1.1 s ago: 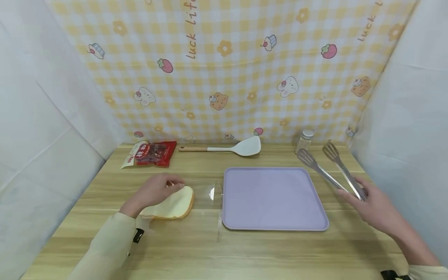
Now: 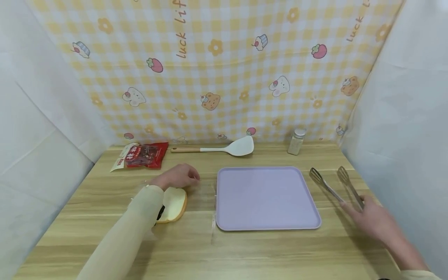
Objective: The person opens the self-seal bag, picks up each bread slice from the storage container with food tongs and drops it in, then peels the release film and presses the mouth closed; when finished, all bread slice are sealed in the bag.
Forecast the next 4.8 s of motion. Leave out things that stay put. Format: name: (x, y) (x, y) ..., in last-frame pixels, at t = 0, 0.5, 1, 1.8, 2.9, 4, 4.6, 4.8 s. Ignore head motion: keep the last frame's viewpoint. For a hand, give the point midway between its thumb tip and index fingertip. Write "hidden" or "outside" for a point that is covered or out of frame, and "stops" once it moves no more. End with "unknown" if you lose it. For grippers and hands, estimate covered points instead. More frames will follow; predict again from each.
metal food tongs: (344, 195) (346, 203) (348, 207) (350, 216) stops
clear self-seal bag with bread slices: (174, 205) (175, 204) (173, 204) (163, 196) (178, 178) (180, 179) (178, 182) (176, 182)
left hand: (195, 183) (194, 186) (188, 183) (174, 163) (164, 140) (135, 154) stops
right hand: (352, 201) (351, 215) (355, 212) (330, 190) (194, 179) (206, 159) (206, 151) (183, 157)

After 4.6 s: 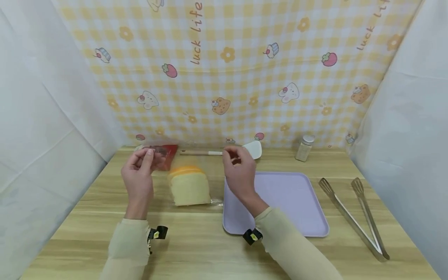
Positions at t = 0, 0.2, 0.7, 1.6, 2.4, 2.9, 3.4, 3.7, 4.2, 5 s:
clear self-seal bag with bread slices: (189, 182) (187, 182) (183, 190) (188, 191) stops
left hand: (149, 150) (149, 150) (155, 152) (160, 160) (162, 163) (162, 162) (164, 165) stops
right hand: (217, 153) (195, 158) (155, 156) (157, 157) (159, 158) (162, 158) (159, 163) (163, 160) (162, 164) (167, 160)

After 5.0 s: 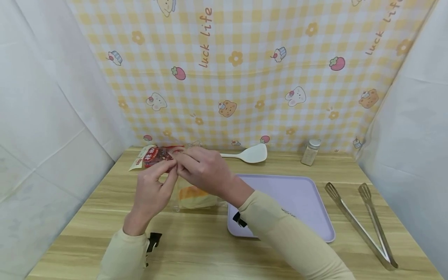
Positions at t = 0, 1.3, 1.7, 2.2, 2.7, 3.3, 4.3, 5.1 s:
thin clear release film strip: hidden hidden (186, 152) (204, 144) (233, 133) (255, 136) (326, 144) (350, 229)
left hand: (174, 165) (174, 166) (174, 165) (167, 163) (161, 164) stops
right hand: (175, 159) (175, 161) (187, 152) (213, 134) (248, 124) (282, 121) (341, 139) (342, 197)

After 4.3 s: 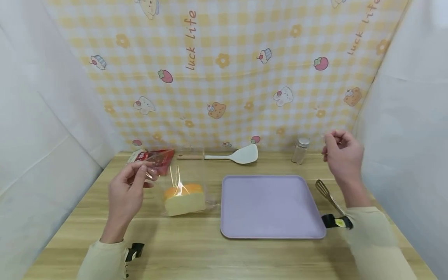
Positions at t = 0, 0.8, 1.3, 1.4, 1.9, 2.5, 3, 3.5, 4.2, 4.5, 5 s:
thin clear release film strip: (311, 141) (338, 224) (339, 229) stops
right hand: (326, 136) (330, 193) (323, 196) (324, 196) (313, 189) (220, 167) (196, 167) (209, 163) (214, 163) (216, 164) (209, 159)

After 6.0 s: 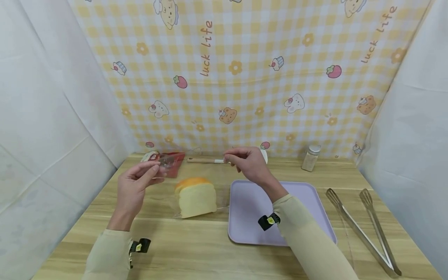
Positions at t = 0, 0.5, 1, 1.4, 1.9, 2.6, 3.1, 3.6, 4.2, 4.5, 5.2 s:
left hand: (155, 166) (153, 167) (153, 169) (153, 170) (154, 172) (155, 173) (154, 174) (157, 174) (164, 171) (166, 172) (168, 173)
right hand: (222, 156) (223, 154) (225, 157) (228, 159) (229, 160) (225, 163) (224, 162) (224, 161) (222, 157) (197, 161) (183, 177)

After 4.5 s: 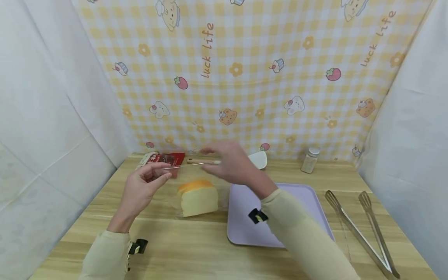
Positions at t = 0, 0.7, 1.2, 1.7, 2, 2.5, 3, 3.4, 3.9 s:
clear self-seal bag with bread slices: (198, 193) (198, 194) (194, 196) (192, 195) (191, 195) (191, 194) (192, 194) (188, 190) (187, 197)
left hand: (166, 172) (168, 173) (160, 173) (157, 171) (157, 171) (161, 199) (158, 200) (153, 190) (158, 195)
right hand: (197, 161) (183, 177) (213, 169) (219, 169) (218, 182) (216, 187) (217, 185) (216, 179) (219, 185)

